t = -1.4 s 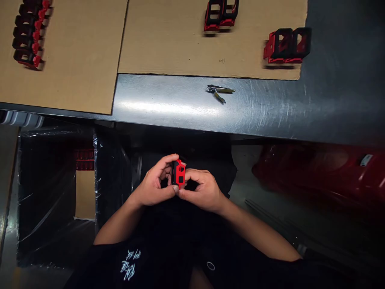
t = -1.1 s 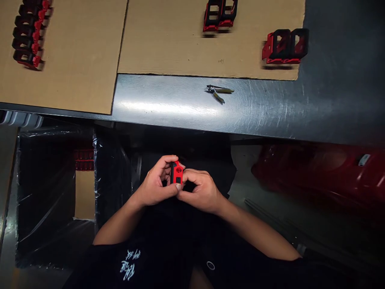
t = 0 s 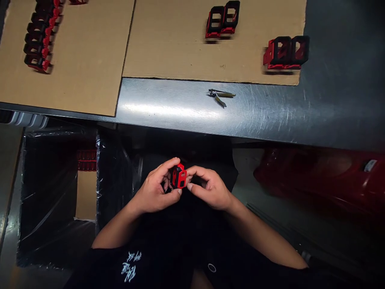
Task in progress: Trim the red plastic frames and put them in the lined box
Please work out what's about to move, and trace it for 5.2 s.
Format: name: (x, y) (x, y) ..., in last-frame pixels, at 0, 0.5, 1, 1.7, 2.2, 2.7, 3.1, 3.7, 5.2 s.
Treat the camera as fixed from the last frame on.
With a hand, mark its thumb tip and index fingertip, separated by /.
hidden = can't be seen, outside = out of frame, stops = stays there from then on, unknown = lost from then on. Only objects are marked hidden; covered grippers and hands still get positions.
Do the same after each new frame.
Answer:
left hand: (181, 189)/(180, 159) (182, 191)/(181, 162) (182, 194)/(180, 162) (179, 191)/(183, 162) (179, 190)/(183, 161) (180, 190)/(182, 157) (176, 190)/(178, 157) (180, 191)/(176, 160) (182, 199)/(186, 170)
right hand: (186, 186)/(180, 181) (189, 174)/(181, 172) (188, 175)/(180, 172) (184, 184)/(178, 174) (181, 182)/(175, 175) (180, 183)/(175, 173) (176, 182)/(172, 175) (180, 182)/(174, 177) (188, 182)/(186, 189)

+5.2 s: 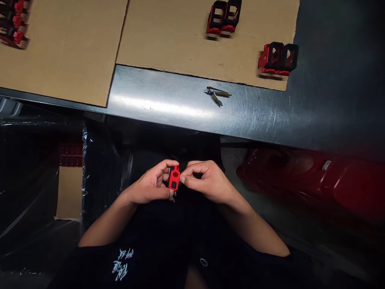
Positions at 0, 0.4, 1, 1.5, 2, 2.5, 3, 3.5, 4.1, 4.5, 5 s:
left hand: (175, 195)/(180, 166) (177, 191)/(180, 163) (176, 193)/(180, 160) (176, 193)/(179, 157) (177, 192)/(179, 156) (177, 191)/(180, 155) (176, 190)/(179, 155) (176, 189)/(178, 156) (172, 195)/(181, 159) (171, 194)/(182, 171) (169, 189)/(182, 179)
right hand: (182, 178)/(180, 185) (185, 169)/(184, 174) (178, 174)/(179, 182) (177, 179)/(179, 185) (175, 181)/(175, 187) (175, 181)/(170, 178) (175, 183)/(173, 168) (178, 181)/(171, 169) (170, 193)/(177, 162) (169, 192)/(172, 160) (171, 191)/(168, 166)

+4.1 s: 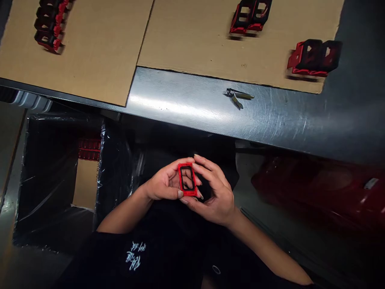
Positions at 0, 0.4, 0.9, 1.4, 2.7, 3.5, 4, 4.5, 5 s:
left hand: (185, 196)/(195, 161) (184, 195)/(195, 173) (182, 190)/(195, 181) (185, 173)/(200, 167) (189, 174)/(193, 160) (187, 175)/(192, 161) (187, 177)/(193, 162) (190, 180)/(195, 164) (190, 175)/(196, 160)
right hand: (182, 194)/(192, 164) (181, 193)/(186, 160) (183, 192)/(183, 166) (188, 198)/(197, 158) (196, 178)/(193, 179) (192, 177)/(192, 182) (190, 174)/(193, 181) (191, 170)/(199, 185) (198, 166)/(199, 181)

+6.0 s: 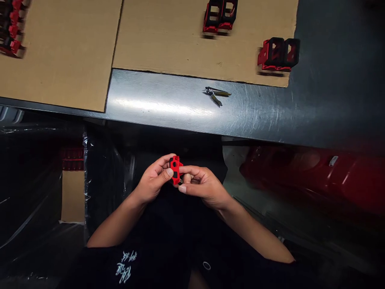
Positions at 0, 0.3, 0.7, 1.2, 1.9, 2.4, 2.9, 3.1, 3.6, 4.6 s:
red and black plastic frame: (176, 171) (176, 169) (171, 169) (176, 173) (178, 181) (176, 182) (176, 180) (174, 176) (176, 173) (174, 172)
left hand: (174, 169)/(176, 157) (175, 170)/(175, 158) (170, 167)/(170, 155) (175, 174)/(175, 158) (177, 179)/(184, 166) (175, 178)/(184, 168) (175, 178)/(182, 167) (174, 174)/(178, 164) (175, 173)/(171, 160) (173, 182)/(172, 157)
right hand: (177, 187)/(173, 170) (176, 184)/(176, 157) (192, 178)/(200, 195) (183, 174)/(177, 168) (184, 175)/(182, 184) (184, 177)/(182, 186) (183, 172)/(181, 180) (187, 165)/(187, 174) (171, 190)/(174, 158) (174, 190)/(176, 160)

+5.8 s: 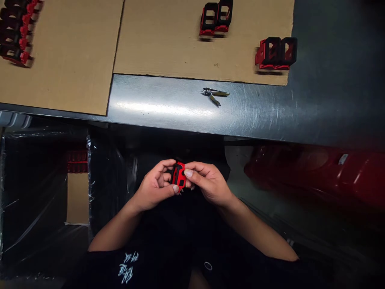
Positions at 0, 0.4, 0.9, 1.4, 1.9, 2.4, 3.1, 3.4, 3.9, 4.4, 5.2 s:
red and black plastic frame: (179, 176) (177, 179) (178, 177) (179, 178) (180, 182) (181, 183) (175, 176) (174, 170) (173, 170) (173, 173) (175, 173)
left hand: (179, 188)/(175, 163) (180, 182)/(175, 167) (163, 160)/(170, 171) (183, 198)/(178, 160) (183, 197)/(180, 165) (183, 201)/(183, 165) (170, 180)/(174, 154) (170, 180)/(167, 155) (178, 185)/(170, 153) (179, 185)/(169, 154) (178, 180)/(165, 157)
right hand: (185, 171)/(179, 175) (179, 176)/(180, 185) (182, 172)/(181, 183) (184, 170)/(187, 182) (174, 185)/(180, 185) (189, 163)/(188, 193) (182, 181)/(177, 187) (179, 183)/(173, 179) (174, 187)/(173, 184) (175, 185)/(172, 185) (183, 177)/(179, 170)

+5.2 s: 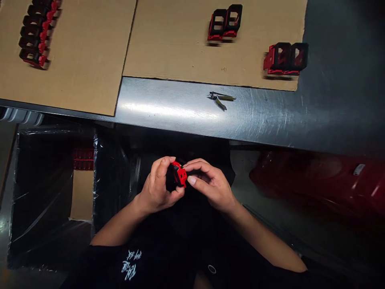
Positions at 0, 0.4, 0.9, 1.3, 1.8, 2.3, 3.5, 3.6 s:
red and black plastic frame: (178, 175) (182, 178) (185, 181) (186, 183) (185, 184) (186, 182) (182, 176) (181, 175)
left hand: (181, 182)/(169, 159) (182, 182)/(167, 178) (184, 185)/(164, 187) (186, 189)/(171, 184) (194, 205)/(163, 160) (194, 199)/(164, 158) (183, 187)/(179, 158) (183, 189)/(179, 159)
right hand: (186, 179)/(182, 172) (179, 182)/(180, 173) (187, 184)/(183, 174) (189, 183)/(184, 174) (186, 179)/(178, 181) (187, 177)/(180, 178) (181, 181)/(178, 171) (180, 181)/(176, 171)

